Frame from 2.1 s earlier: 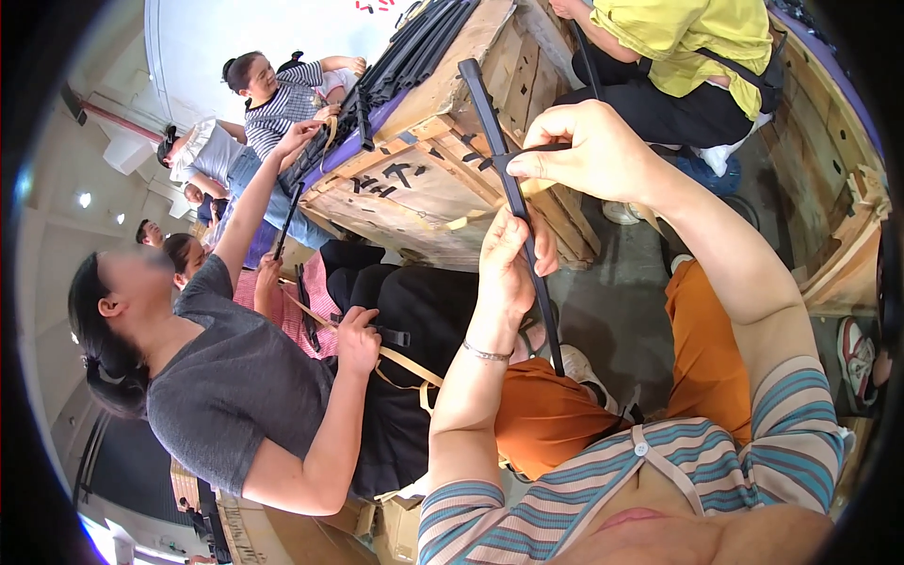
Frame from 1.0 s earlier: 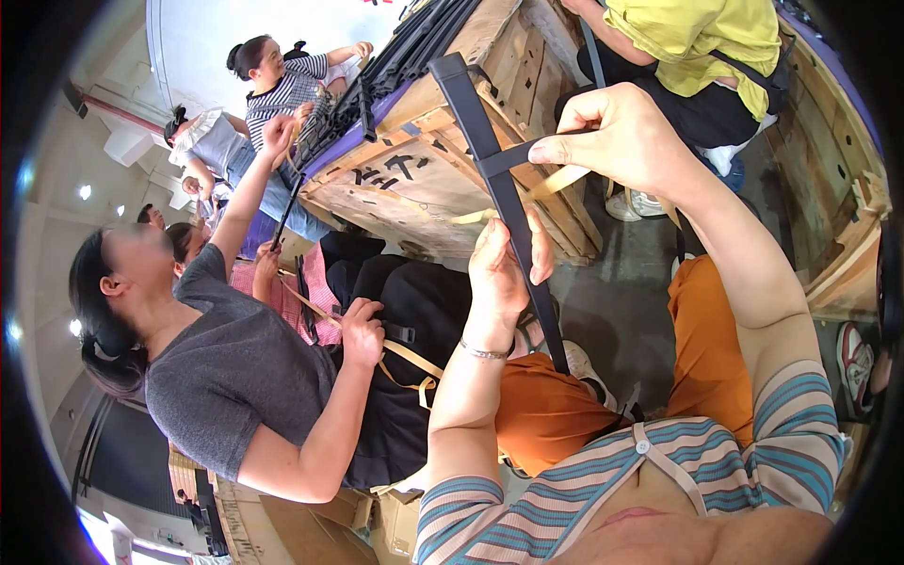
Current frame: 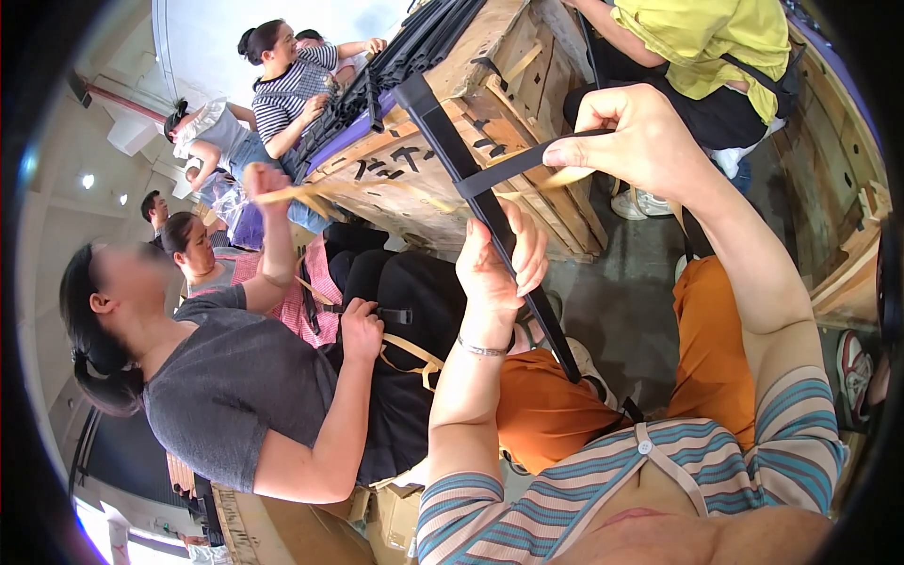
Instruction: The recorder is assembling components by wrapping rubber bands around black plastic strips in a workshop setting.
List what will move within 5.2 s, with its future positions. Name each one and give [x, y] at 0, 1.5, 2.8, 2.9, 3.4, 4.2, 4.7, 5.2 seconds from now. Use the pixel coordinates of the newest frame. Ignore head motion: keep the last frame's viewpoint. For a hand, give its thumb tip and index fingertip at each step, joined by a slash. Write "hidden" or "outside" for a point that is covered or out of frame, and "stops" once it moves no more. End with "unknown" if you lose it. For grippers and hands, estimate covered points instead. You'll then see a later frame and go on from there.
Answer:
long black plastic strip: [499, 226] [516, 212] [533, 229] [535, 226] [544, 227] [466, 190] [479, 196] [542, 177]
black rubber band with tan backing: [551, 150] [533, 153] [526, 150] [530, 146] [540, 150] [555, 194] [541, 203] [561, 147]
left hand: [462, 216]/[516, 228] [484, 198]/[537, 216] [506, 193]/[540, 229] [504, 191]/[542, 228] [504, 188]/[561, 215] [500, 195]/[510, 216] [524, 206]/[524, 217] [573, 230]/[571, 235]
right hand: [557, 154]/[596, 155] [519, 161]/[529, 162] [508, 159]/[503, 163] [517, 161]/[510, 165] [522, 162]/[505, 159] [554, 225]/[563, 209] [552, 201]/[559, 219] [569, 148]/[578, 162]

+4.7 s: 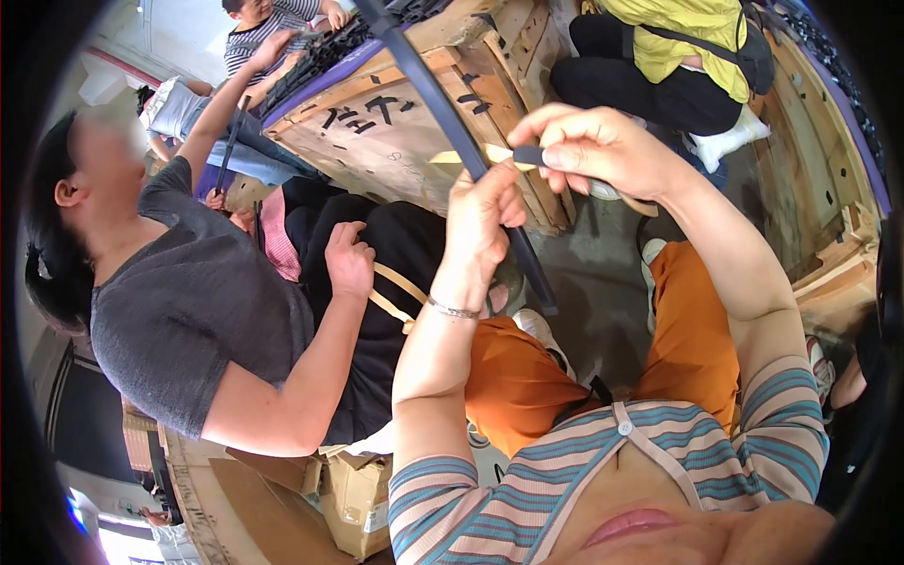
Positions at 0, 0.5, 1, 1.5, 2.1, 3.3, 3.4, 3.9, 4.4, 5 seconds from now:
long black plastic strip: [463, 144] [534, 132] [540, 128] [543, 128] [533, 125] [524, 108] [525, 105] [516, 117] [507, 120] [507, 122]
black rubber band with tan backing: [534, 155] [564, 101] [565, 110] [569, 109] [563, 103] [560, 96] [558, 94] [553, 90] [545, 97] [567, 97]
left hand: [510, 159]/[508, 170] [560, 190]/[556, 195] [566, 192]/[563, 206] [568, 194]/[565, 208] [566, 193]/[564, 205] [517, 164]/[545, 183] [515, 162]/[546, 180] [509, 162]/[542, 176] [514, 163]/[531, 177] [502, 168]/[535, 178]
right hand: [547, 154]/[551, 175] [573, 104]/[579, 119] [570, 110]/[588, 125] [565, 111]/[586, 121] [541, 103]/[559, 120] [564, 99]/[568, 105] [564, 95]/[568, 102] [564, 88]/[571, 97] [553, 97]/[571, 108] [574, 102]/[581, 104]

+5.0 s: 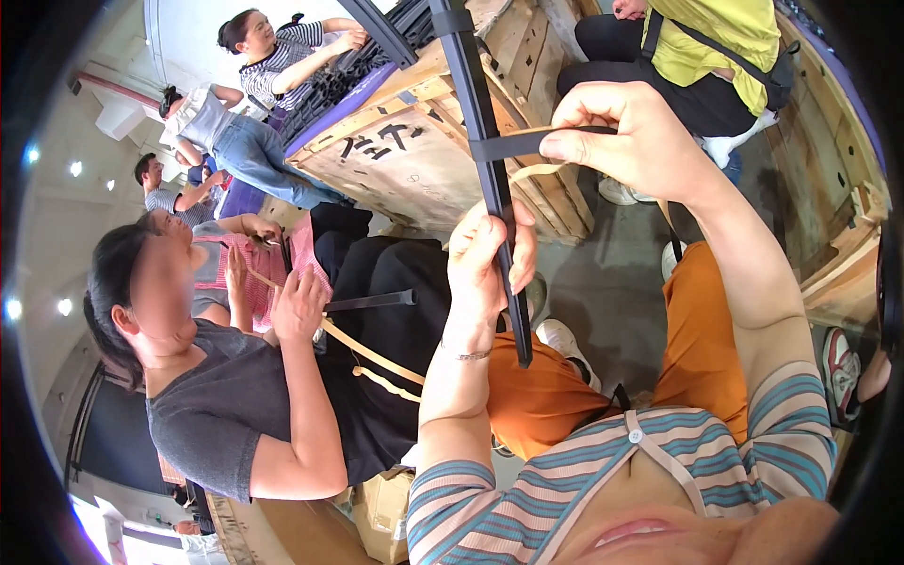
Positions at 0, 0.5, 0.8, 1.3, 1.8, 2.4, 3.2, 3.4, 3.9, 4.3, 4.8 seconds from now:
long black plastic strip: [492, 169] [484, 166] [491, 170] [502, 176] [502, 170] [508, 176] [515, 174] [553, 184] [544, 178] [530, 179] [530, 161]
black rubber band with tan backing: [544, 140] [550, 133] [552, 132] [535, 134] [536, 143] [556, 134] [518, 139] [517, 143] [523, 136] [548, 151] [552, 140]
left hand: [488, 218]/[525, 217] [465, 209]/[527, 220] [466, 205]/[532, 223] [480, 195]/[525, 227] [475, 194]/[528, 229] [486, 195]/[537, 233] [515, 189]/[528, 237] [543, 215]/[555, 262] [542, 192]/[543, 249] [527, 191]/[529, 233] [510, 201]/[567, 250]
right hand: [549, 147]/[559, 143] [555, 139]/[575, 139] [554, 136]/[577, 138] [550, 134]/[589, 140] [548, 144]/[549, 126] [527, 143]/[539, 138] [507, 126]/[513, 140] [505, 106]/[503, 122] [528, 79]/[524, 97] [531, 105]/[508, 125] [533, 86]/[513, 94]

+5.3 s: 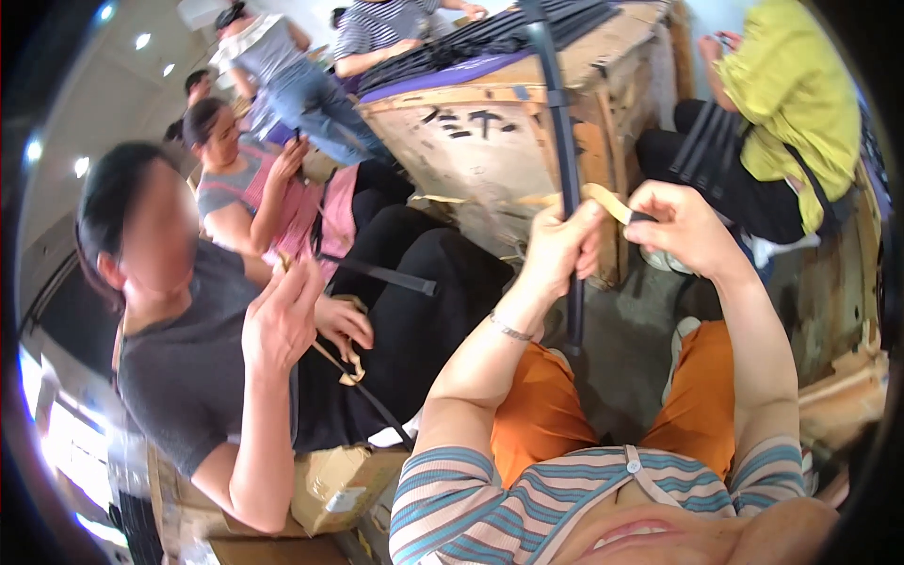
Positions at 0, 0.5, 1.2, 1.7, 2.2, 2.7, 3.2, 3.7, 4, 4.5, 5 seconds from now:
long black plastic strip: [568, 162] [577, 181] [594, 196] [602, 198] [603, 194] [599, 193] [599, 200] [611, 207] [603, 176] [597, 168] [606, 170]
black rubber band with tan backing: [638, 216] [637, 234] [625, 211] [638, 210] [636, 208] [630, 205] [624, 210] [630, 168] [630, 166] [636, 167] [639, 172]
left hand: [594, 199]/[608, 207] [611, 213]/[602, 221] [605, 233]/[608, 247] [611, 237]/[616, 257] [614, 236]/[617, 254] [614, 234]/[612, 249] [612, 235]/[612, 257] [601, 205]/[623, 230] [599, 201]/[601, 212] [599, 201]/[608, 214] [607, 209]/[615, 222]
right hand: [629, 233]/[633, 222] [638, 236]/[638, 241] [624, 202]/[625, 208] [621, 209]/[619, 210] [621, 210]/[620, 211] [614, 207]/[616, 212] [609, 206]/[617, 215] [623, 171]/[621, 181] [634, 162]/[639, 174] [622, 164]/[624, 170] [624, 171]/[631, 179]

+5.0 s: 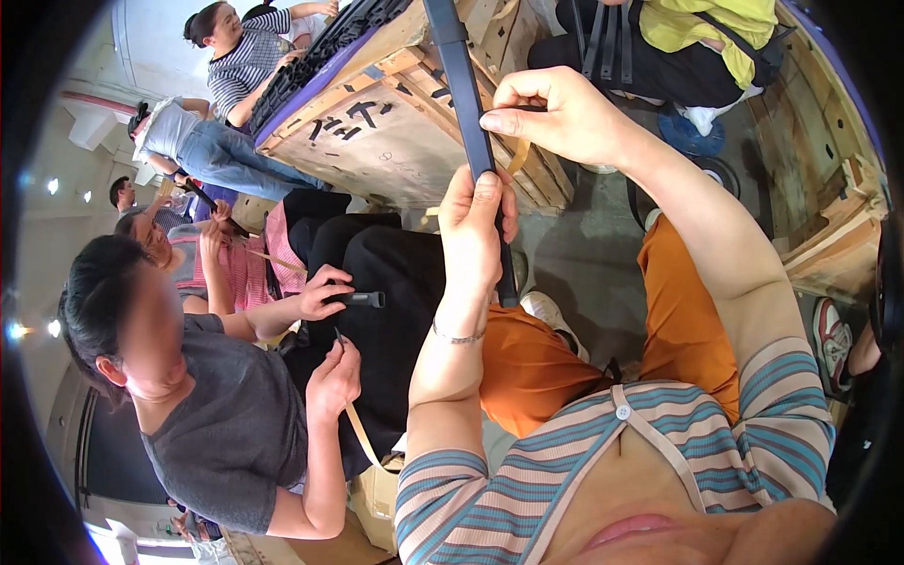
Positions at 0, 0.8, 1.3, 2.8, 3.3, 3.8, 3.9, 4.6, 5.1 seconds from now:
long black plastic strip: [473, 130] [472, 140] hidden [460, 153] [444, 156] [433, 169] [434, 172] [438, 178] [466, 169]
black rubber band with tan backing: [508, 116] [504, 128] [514, 126] [509, 130] [518, 126] [514, 148] [511, 151] [510, 140] [493, 169]
right hand: [490, 124]/[504, 127] [499, 129]/[512, 137] [492, 134]/[504, 142] [517, 130]/[547, 132] [523, 124]/[556, 128] [522, 151]/[560, 150] [517, 151]/[557, 150] [516, 141]/[574, 133] [496, 170]/[499, 163]

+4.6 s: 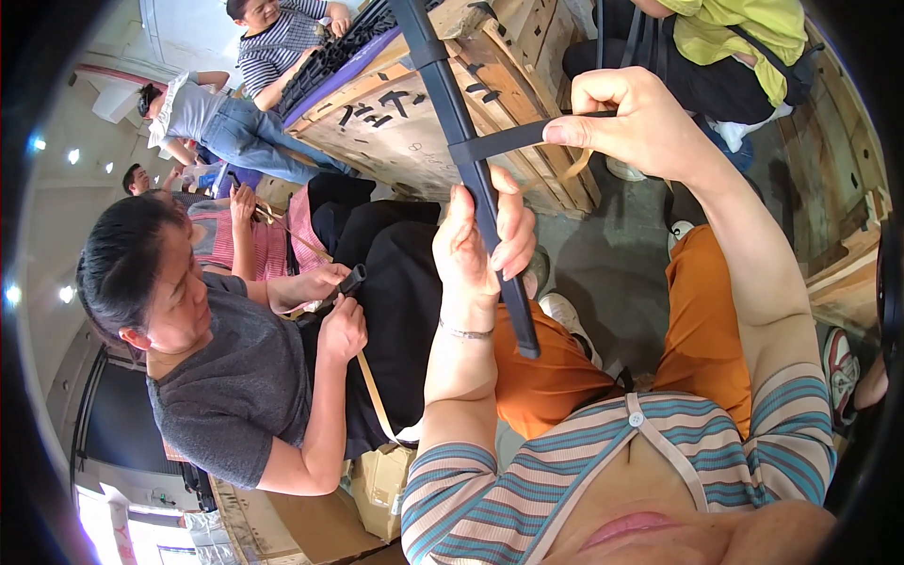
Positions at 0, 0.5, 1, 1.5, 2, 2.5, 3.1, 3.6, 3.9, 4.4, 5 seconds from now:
long black plastic strip: [470, 164] [499, 158] [495, 157] [527, 164] [508, 174] [524, 168] [489, 137] [450, 168] [487, 149] [513, 153] [511, 152]
black rubber band with tan backing: [545, 131] [526, 159] [543, 152] [538, 160] [517, 136] [539, 125] [558, 133] [532, 173] stops
left hand: [451, 183]/[506, 181] [469, 171]/[532, 201] [481, 171]/[534, 200] [501, 204]/[576, 245] [478, 170]/[526, 226] [497, 165]/[541, 207] [512, 166]/[539, 176] [494, 165]/[497, 179] [535, 180]/[536, 188] [498, 181]/[547, 196] [497, 184]/[546, 199]
right hand: [552, 133]/[609, 130] [530, 160]/[533, 154] [521, 164]/[532, 166] [523, 149]/[539, 165] [507, 161]/[494, 158] [518, 146]/[502, 150] [552, 171]/[566, 159] [542, 172]/[550, 187] [536, 163]/[542, 175] [537, 168]/[557, 169] [533, 168]/[552, 172]

